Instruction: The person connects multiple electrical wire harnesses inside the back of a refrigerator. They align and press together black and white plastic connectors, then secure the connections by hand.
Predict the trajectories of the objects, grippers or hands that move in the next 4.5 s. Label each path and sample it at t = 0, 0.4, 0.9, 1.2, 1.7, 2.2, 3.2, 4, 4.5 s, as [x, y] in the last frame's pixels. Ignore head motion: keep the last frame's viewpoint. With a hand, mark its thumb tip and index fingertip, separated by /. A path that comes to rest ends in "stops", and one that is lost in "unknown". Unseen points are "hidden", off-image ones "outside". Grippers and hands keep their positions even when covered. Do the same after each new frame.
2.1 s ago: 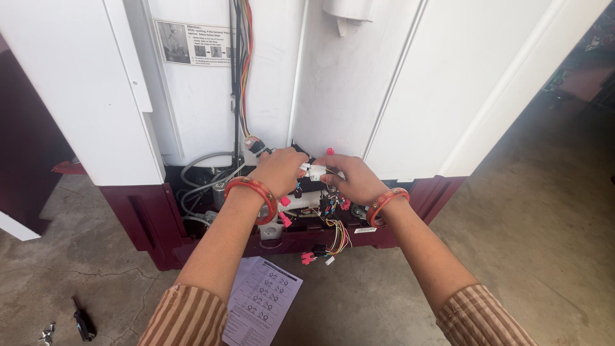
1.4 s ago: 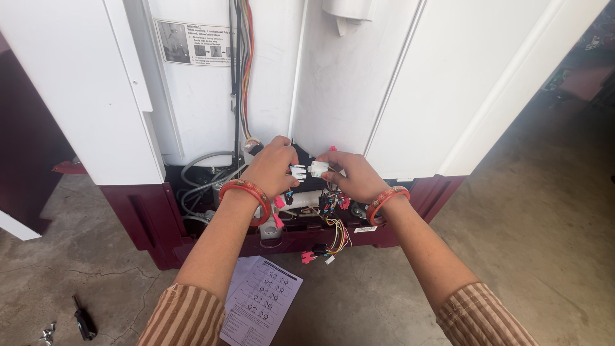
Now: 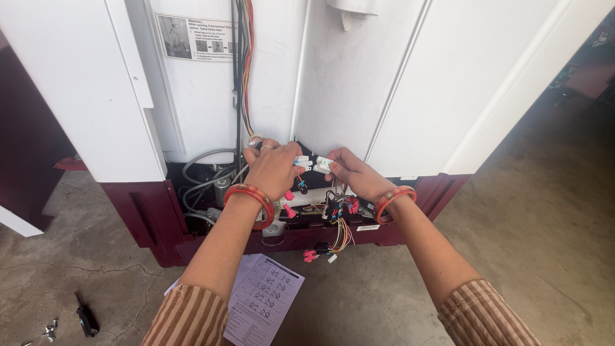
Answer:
left hand: [304, 169]/[298, 158] [306, 168]/[304, 163] [305, 168]/[304, 163] [304, 168]/[303, 164] [299, 174]/[303, 171] [300, 168]/[303, 164] stops

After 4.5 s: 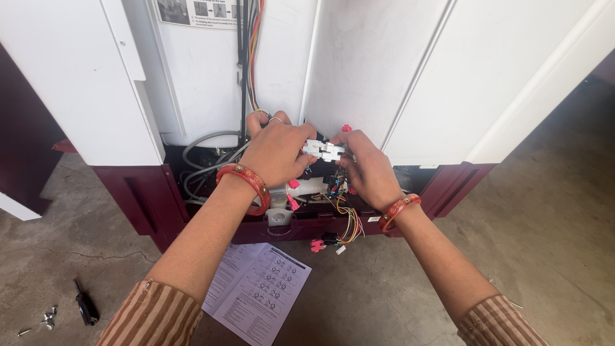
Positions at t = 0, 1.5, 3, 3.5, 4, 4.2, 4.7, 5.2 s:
white pronged connector with wire harness: [313, 148] [312, 149] [313, 151] [312, 150] [316, 148] [311, 145] [311, 152] [323, 158]
white socket connector with wire harness: [332, 152] [334, 155] [331, 157] [331, 158] [335, 153] [342, 142] [339, 145] [337, 146]
left hand: [313, 160]/[311, 145] [311, 160]/[310, 150] [314, 160]/[309, 158] [316, 162]/[309, 156] [315, 161]/[312, 141] [308, 157]/[306, 142] [305, 164]/[311, 136] [317, 170]/[322, 153]
right hand: [345, 160]/[336, 140] [345, 163]/[341, 144] [344, 164]/[337, 144] [339, 167]/[336, 147] [342, 165]/[339, 142] [346, 153]/[344, 134] [343, 157]/[338, 145] [323, 167]/[328, 146]

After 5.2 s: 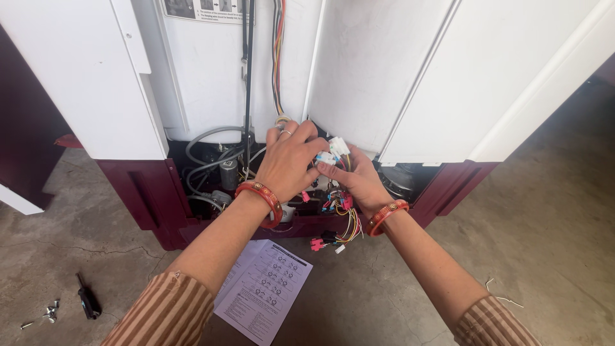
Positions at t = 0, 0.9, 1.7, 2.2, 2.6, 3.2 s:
white socket connector with wire harness: [338, 146] [314, 151] [327, 150] [341, 140] [343, 142] [353, 138]
left hand: [318, 170]/[324, 153] [271, 160]/[276, 159] [294, 167]/[294, 170] [299, 181]/[291, 167] [300, 169]/[303, 160] [302, 168]/[303, 160]
right hand: [324, 167]/[330, 146] [316, 167]/[317, 164] [323, 164]/[335, 156] [323, 180]/[323, 160] [319, 178]/[329, 166] [327, 162]/[327, 158]

